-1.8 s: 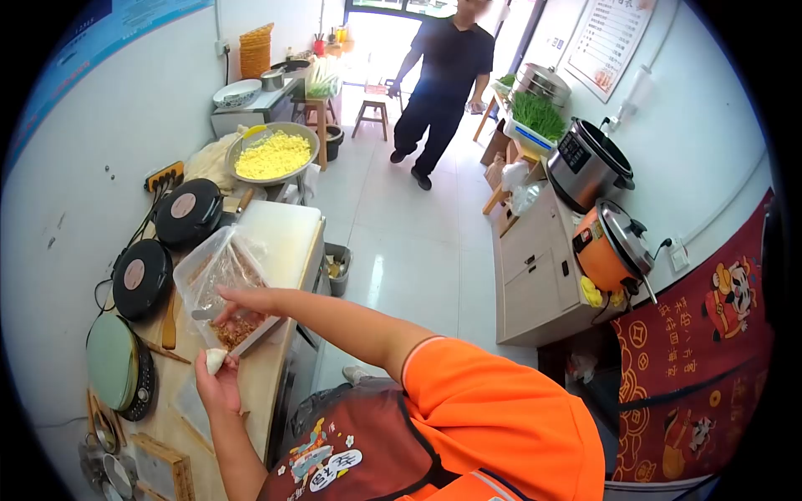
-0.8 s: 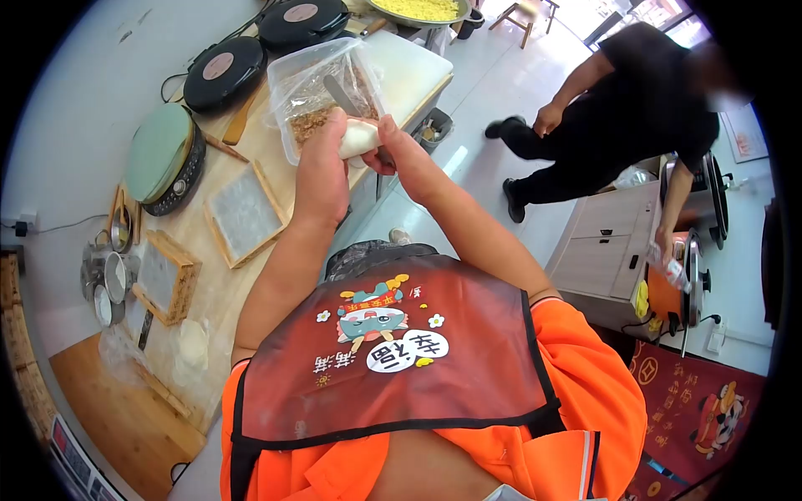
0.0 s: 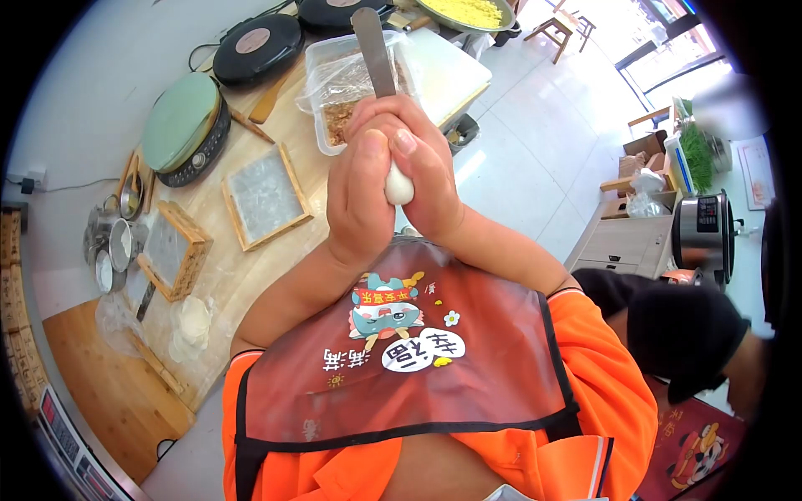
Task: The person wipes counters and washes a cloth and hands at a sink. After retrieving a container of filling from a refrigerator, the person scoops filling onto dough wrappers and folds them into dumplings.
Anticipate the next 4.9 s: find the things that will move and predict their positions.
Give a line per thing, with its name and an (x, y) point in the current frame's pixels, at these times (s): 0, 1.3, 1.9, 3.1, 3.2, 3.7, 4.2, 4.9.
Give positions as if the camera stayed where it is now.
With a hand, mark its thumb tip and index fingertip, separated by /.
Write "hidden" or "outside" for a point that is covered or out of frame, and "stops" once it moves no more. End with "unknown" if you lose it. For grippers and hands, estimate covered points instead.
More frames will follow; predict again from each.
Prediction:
flat metal filling spatula: (377, 65) (340, 163) (338, 175) (389, 245) (391, 250) (404, 258) (364, 243) (349, 230)
white filled dumpling: (399, 184) hidden (294, 211) stops
left hand: (397, 152)/(390, 129) (290, 215)/(292, 208) (283, 213)/(291, 205) (132, 232)/(126, 234) (129, 235)/(124, 236) (122, 248)/(118, 243) (154, 309)/(152, 309) (181, 318)/(178, 317)
right hand: (402, 137)/(361, 129) (353, 180)/(348, 188) (351, 197)/(347, 197) (404, 262)/(400, 243) (403, 268)/(400, 247) (409, 268)/(401, 251) (389, 248)/(370, 238) (374, 237)/(353, 228)

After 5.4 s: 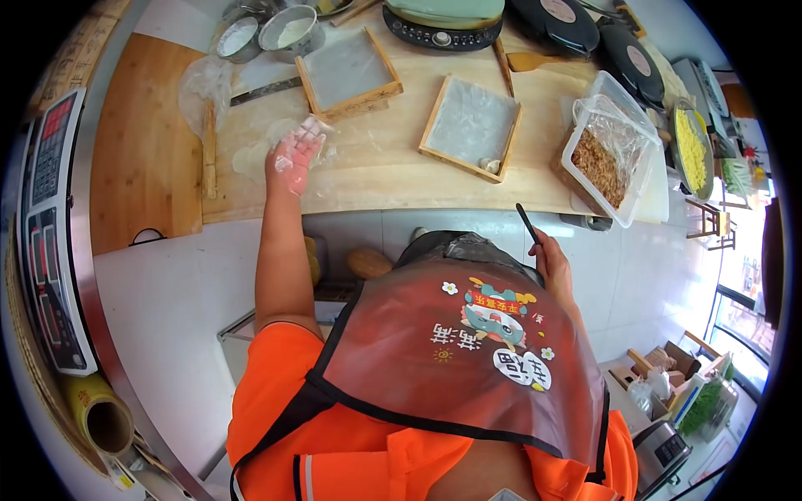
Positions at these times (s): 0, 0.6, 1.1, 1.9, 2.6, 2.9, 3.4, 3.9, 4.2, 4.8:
flat metal filling spatula: (530, 227) (520, 224) (534, 213) (621, 124) (613, 180) (601, 182) (597, 178) (626, 167) (642, 187) (629, 192)
white dough dumpling wrapper: (313, 135) (338, 131) (338, 144) (576, 142) (525, 136) (526, 135) (523, 127) (603, 150) (601, 153) (621, 161)
left hand: (289, 131)/(296, 128) (345, 131)/(327, 138) (348, 145)/(340, 143) (577, 98)/(602, 120) (542, 135)/(544, 126) (541, 128)/(541, 120) (530, 111)/(536, 112) (602, 131)/(615, 134) (607, 137)/(613, 140) (626, 142)/(637, 150)
right hand: (540, 252)/(535, 229) (534, 246)/(528, 227) (543, 234)/(539, 221) (604, 150)/(595, 152) (626, 197)/(622, 191) (610, 188)/(606, 187) (603, 175)/(600, 179) (627, 198)/(631, 178) (640, 221)/(646, 201) (639, 217)/(637, 214)

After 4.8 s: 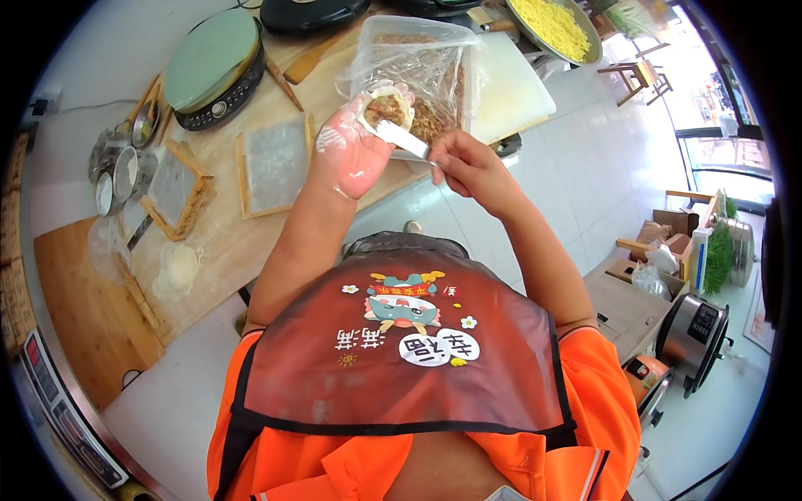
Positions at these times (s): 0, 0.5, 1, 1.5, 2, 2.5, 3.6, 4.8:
flat metal filling spatula: (407, 142) (391, 92) (333, 20) (275, 87) (275, 61) (355, 30) (367, 157) (400, 154)
white dough dumpling wrapper: (386, 111) (402, 147) (351, 136) (316, 159) (362, 139) (403, 195) (285, 199) (285, 199)
left hand: (361, 96)/(391, 88) (393, 119)/(417, 116) (330, 159)/(324, 81) (274, 164)/(295, 146) (295, 110)/(352, 127) (351, 141)/(398, 131) (213, 206)/(221, 195) (170, 265)/(165, 256)
right hand: (441, 156)/(437, 155) (414, 142)/(422, 133) (339, 126)/(352, 111) (302, 160)/(310, 147) (335, 101)/(301, 103) (384, 137)/(334, 114) (396, 199)/(382, 179) (410, 163)/(405, 156)

